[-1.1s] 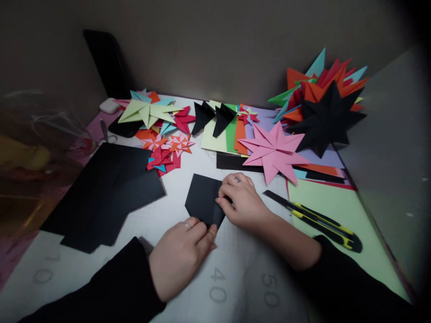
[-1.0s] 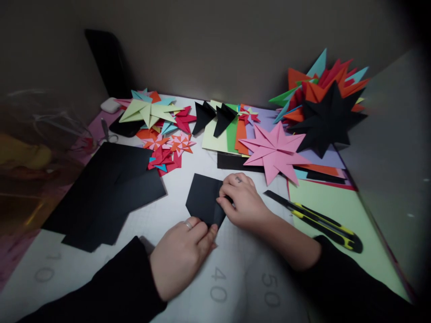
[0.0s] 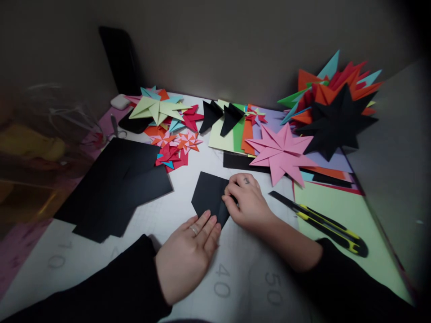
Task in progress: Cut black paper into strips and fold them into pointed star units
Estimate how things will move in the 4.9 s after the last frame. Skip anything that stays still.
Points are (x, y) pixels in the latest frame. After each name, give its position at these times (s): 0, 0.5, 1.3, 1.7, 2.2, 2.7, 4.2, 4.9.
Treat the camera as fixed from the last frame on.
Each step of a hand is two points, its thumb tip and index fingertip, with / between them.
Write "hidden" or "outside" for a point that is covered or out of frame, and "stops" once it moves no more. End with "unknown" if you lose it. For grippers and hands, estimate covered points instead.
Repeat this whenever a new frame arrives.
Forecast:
left hand: (215, 242)/(221, 228) (215, 251)/(222, 235) (215, 255)/(220, 235) (214, 270)/(216, 244) (217, 259)/(220, 243) (202, 240)/(213, 229) (198, 246)/(209, 237) (206, 234)/(218, 226)
right hand: (227, 196)/(227, 199) (227, 199)/(224, 198) (227, 201)/(226, 203) (227, 201)/(225, 203) (226, 201)/(226, 203) (230, 203)/(224, 196) (227, 216)/(224, 215) (215, 196)/(218, 196)

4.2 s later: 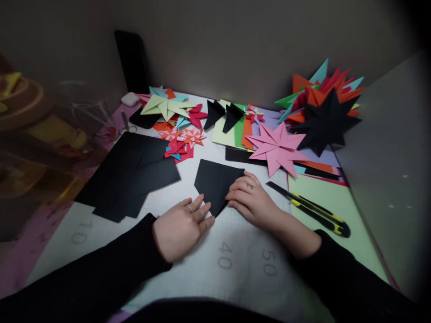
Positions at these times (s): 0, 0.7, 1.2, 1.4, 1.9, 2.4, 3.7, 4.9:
left hand: (204, 226)/(213, 219) (212, 214)/(222, 210) (213, 214)/(222, 208) (216, 214)/(222, 210) (216, 219)/(225, 212) (216, 227)/(222, 214) (219, 210)/(222, 187) (211, 206)/(215, 177)
right hand: (229, 200)/(227, 200) (218, 184)/(221, 184) (219, 179)/(222, 182) (219, 180)/(222, 181) (216, 178)/(222, 178) (217, 176)/(226, 175) (233, 213)/(223, 205) (231, 212)/(217, 202)

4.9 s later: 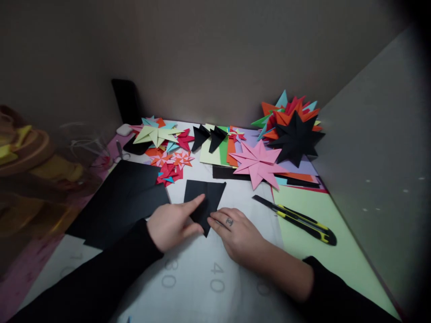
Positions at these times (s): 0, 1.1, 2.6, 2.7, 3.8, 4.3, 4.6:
black folded paper piece: (205, 202) (216, 199) (217, 205) (216, 205) (217, 203) stops
left hand: (200, 226)/(202, 196) (154, 211)/(151, 199) (212, 218)/(207, 218) (213, 215)/(207, 217) (214, 209)/(208, 210) (215, 205)/(208, 207) (217, 217)/(213, 215)
right hand: (221, 230)/(206, 221) (232, 227)/(218, 220) (240, 240)/(223, 248) (239, 240)/(224, 248) (233, 239)/(216, 237) (235, 241)/(218, 240) (237, 241)/(220, 240)

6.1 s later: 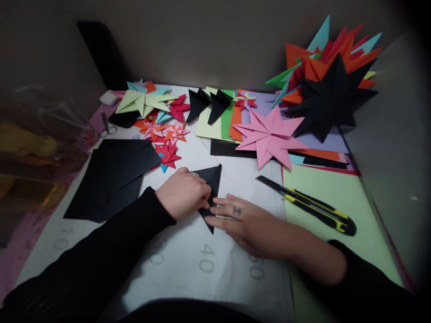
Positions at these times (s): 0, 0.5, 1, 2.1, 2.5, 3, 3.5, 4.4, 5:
black folded paper piece: (211, 187) (212, 187) (211, 187) (210, 189) (208, 188) (205, 187) (201, 190) stops
left hand: (208, 202)/(203, 202) (208, 200)/(204, 201) (208, 199)/(204, 201) (205, 192)/(199, 192) (202, 187)/(197, 187) (196, 183)/(185, 170) (166, 171)/(169, 159) (166, 189)/(175, 174) (189, 230)/(201, 211)
right hand: (230, 230)/(207, 223) (231, 234)/(210, 232) (232, 235)/(212, 233) (223, 238)/(221, 245) (224, 239)/(219, 248) (224, 240)/(217, 248) (229, 240)/(210, 240) (226, 243)/(209, 242) (222, 244)/(213, 240)

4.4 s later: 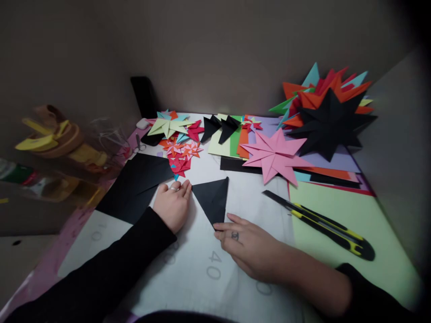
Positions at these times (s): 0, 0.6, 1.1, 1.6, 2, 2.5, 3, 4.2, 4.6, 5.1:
black folded paper piece: (213, 197) (213, 199) (213, 199) (211, 195) (215, 205) (216, 209) (216, 207) (204, 169) (198, 173) (189, 171)
left hand: (183, 195)/(191, 184) (200, 233)/(211, 219) (181, 197)/(188, 185) (226, 247)/(232, 215) (225, 205)/(235, 185) (227, 204)/(236, 184) (227, 204)/(237, 184) (190, 175)/(181, 163) (202, 185)/(200, 182) (206, 184)/(202, 183)
right hand: (234, 250)/(218, 247) (229, 249)/(221, 246) (230, 250)/(219, 246) (227, 254)/(222, 251) (228, 254)/(220, 251) (227, 240)/(217, 230) (226, 258)/(219, 250) (211, 187)/(216, 181) (215, 195)/(211, 183) (213, 195)/(208, 194)

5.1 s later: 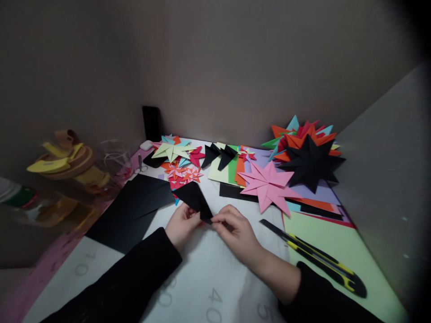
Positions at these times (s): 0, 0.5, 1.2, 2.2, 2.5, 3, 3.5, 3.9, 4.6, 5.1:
black folded paper piece: (194, 197) (198, 197) (203, 201) (200, 198) (194, 193) (213, 206) (229, 214) (231, 200) (225, 196) (236, 197)
left hand: (211, 212)/(205, 210) (212, 218)/(211, 222) (217, 224)/(216, 219) (211, 218)/(207, 208) (206, 212)/(203, 202) (214, 221)/(212, 216) (214, 227)/(213, 221) (210, 224)/(215, 225) (211, 227)/(213, 216) (213, 223)/(209, 220)
right hand: (216, 223)/(212, 223) (217, 220)/(213, 218) (216, 219)/(225, 205) (214, 227)/(222, 218) (212, 229)/(220, 221) (216, 218)/(221, 222) (222, 215)/(223, 214) (222, 210)/(223, 212) (221, 211)/(221, 211) (218, 212)/(220, 221)

